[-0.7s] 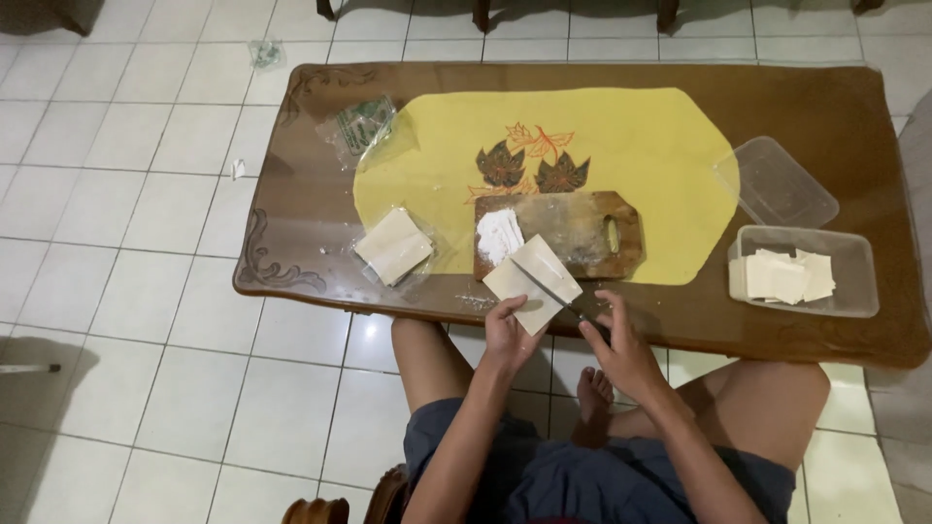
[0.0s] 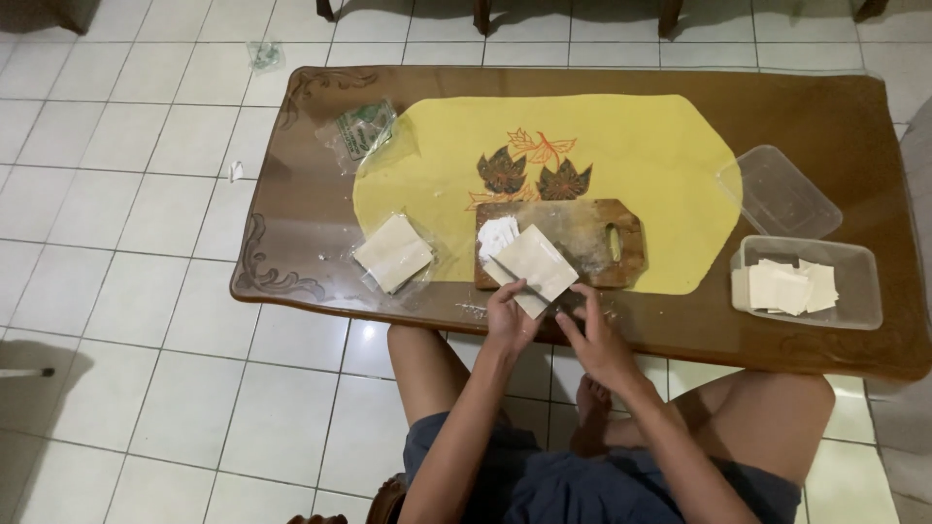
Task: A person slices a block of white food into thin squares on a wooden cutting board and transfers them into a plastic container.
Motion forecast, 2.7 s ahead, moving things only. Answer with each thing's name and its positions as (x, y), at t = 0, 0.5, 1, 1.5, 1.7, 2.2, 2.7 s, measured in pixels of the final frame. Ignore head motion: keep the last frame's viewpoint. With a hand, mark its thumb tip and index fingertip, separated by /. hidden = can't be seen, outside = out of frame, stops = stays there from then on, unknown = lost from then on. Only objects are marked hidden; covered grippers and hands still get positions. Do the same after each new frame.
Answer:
black-handled knife: (546, 303) (578, 280) (594, 274) (626, 246) (625, 244) (624, 236) (620, 232)
square dough wrapper sheet: (532, 269) (533, 268) (529, 269) (516, 287) stops
left hand: (526, 278)/(537, 263) (525, 279)/(535, 265) (523, 281)/(532, 267) (505, 297)/(513, 278) stops
right hand: (561, 315)/(573, 289) (585, 296)/(597, 277) (592, 287)/(611, 263) (622, 271)/(654, 257) (622, 269)/(653, 254) (620, 264)/(649, 247) (618, 259)/(646, 241)

